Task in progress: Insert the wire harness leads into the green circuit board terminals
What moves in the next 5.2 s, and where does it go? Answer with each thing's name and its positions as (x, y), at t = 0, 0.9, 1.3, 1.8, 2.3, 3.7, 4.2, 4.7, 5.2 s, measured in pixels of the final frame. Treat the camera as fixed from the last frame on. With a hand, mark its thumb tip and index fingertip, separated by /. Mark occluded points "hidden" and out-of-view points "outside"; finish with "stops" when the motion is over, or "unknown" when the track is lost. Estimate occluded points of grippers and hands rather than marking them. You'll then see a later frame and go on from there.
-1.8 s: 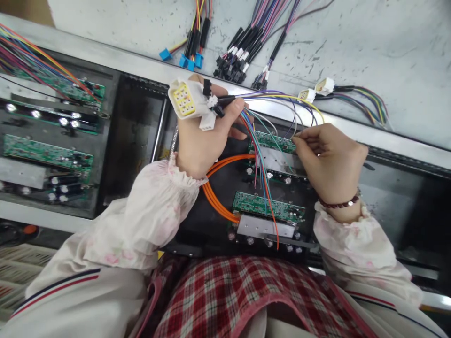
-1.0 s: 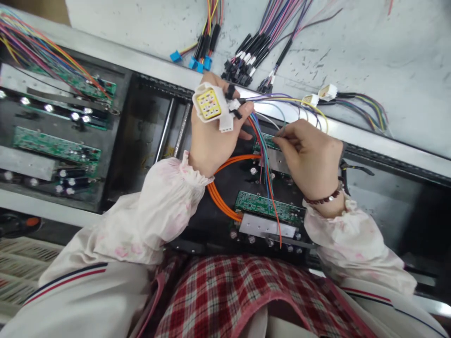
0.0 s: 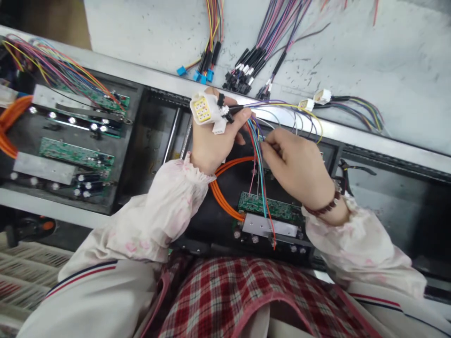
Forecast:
wire harness with white and yellow multi-pin connector: (233, 110) (235, 109) (235, 108) (239, 109) (239, 110) (240, 106) (240, 108) (238, 106) (241, 106)
left hand: (263, 110)/(231, 106) (263, 110)/(232, 106) (262, 110)/(232, 106) (267, 110)/(234, 103) (270, 113)/(235, 105) (270, 112)/(235, 106) (276, 116)/(236, 106) (269, 111)/(231, 106) (268, 108)/(234, 105)
right hand: (270, 149)/(272, 156) (270, 137)/(267, 138) (269, 144)/(270, 153) (320, 150)/(317, 147) (320, 150)/(318, 149) (292, 156)/(296, 152) (285, 143)/(282, 144) (285, 144)/(283, 144) (308, 159)/(307, 161)

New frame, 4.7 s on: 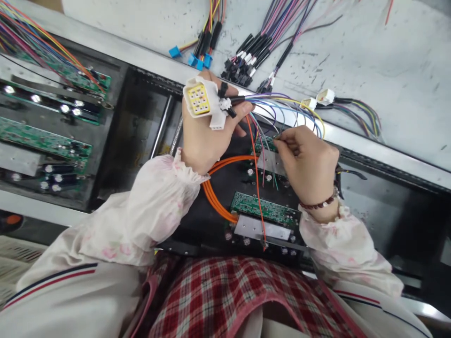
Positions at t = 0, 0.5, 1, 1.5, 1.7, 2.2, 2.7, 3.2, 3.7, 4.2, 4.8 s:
wire harness with white and yellow multi-pin connector: (235, 100) (239, 100) (239, 101) (238, 102) (236, 99) (245, 101) (241, 102) (246, 103) (239, 101) (240, 102) (253, 105)
left hand: (270, 109)/(228, 100) (269, 105)/(231, 98) (276, 111)/(231, 101) (272, 107)/(231, 100) (270, 104)/(230, 98) (272, 108)/(236, 100) (262, 104)/(233, 98) (280, 109)/(238, 100) (259, 106)/(234, 96) (260, 108)/(236, 96) (256, 122)/(262, 117)
right hand: (282, 145)/(281, 146) (306, 163)/(304, 164) (299, 148)/(299, 148) (298, 148)/(300, 145) (280, 165)/(283, 169) (291, 146)/(289, 146) (288, 149)/(293, 147) (280, 142)/(276, 141) (280, 141)/(275, 144) (283, 140)/(280, 142) (286, 114)/(298, 111)

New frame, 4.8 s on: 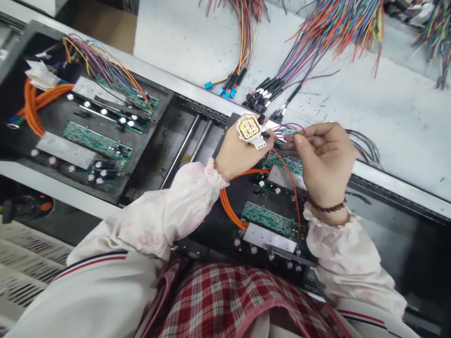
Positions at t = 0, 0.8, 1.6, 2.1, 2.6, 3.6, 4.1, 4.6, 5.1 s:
wire harness with white and yellow multi-pin connector: (269, 128) (275, 127) (276, 127) (262, 125) (257, 131) (256, 137) (267, 139) (302, 147) (302, 147)
purple and pink wire harness with black connectors: (294, 93) (294, 93) (294, 93) (294, 93) (294, 93) (294, 93) (294, 93) (350, 131) (289, 133)
right hand: (295, 136)/(305, 135) (292, 159)/(290, 158) (291, 160)/(291, 157) (350, 189)/(347, 190) (338, 187)/(337, 186) (263, 141)/(264, 125) (308, 82)/(299, 83) (359, 158)/(381, 98) (306, 189)/(298, 175)

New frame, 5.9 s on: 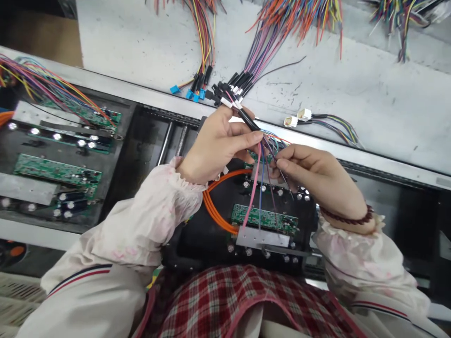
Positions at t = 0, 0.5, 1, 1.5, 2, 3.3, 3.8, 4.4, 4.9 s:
purple and pink wire harness with black connectors: (250, 123) (243, 120) (238, 122) (234, 120) (237, 118) (231, 125) (228, 127) (228, 127) (232, 122)
left hand: (269, 136)/(252, 119) (278, 125)/(253, 130) (262, 125)/(241, 119) (261, 121)/(242, 122) (258, 119)/(242, 114) (250, 122)/(235, 123) (247, 125)/(232, 122) (247, 124)/(231, 123) (250, 122)/(233, 120)
right hand: (274, 161)/(274, 170) (278, 171)/(282, 181) (306, 165)/(303, 163) (306, 164)/(303, 164) (279, 153)/(273, 154) (279, 160)/(280, 159) (281, 160)/(279, 161) (280, 161)/(278, 162) (279, 164)/(276, 165)

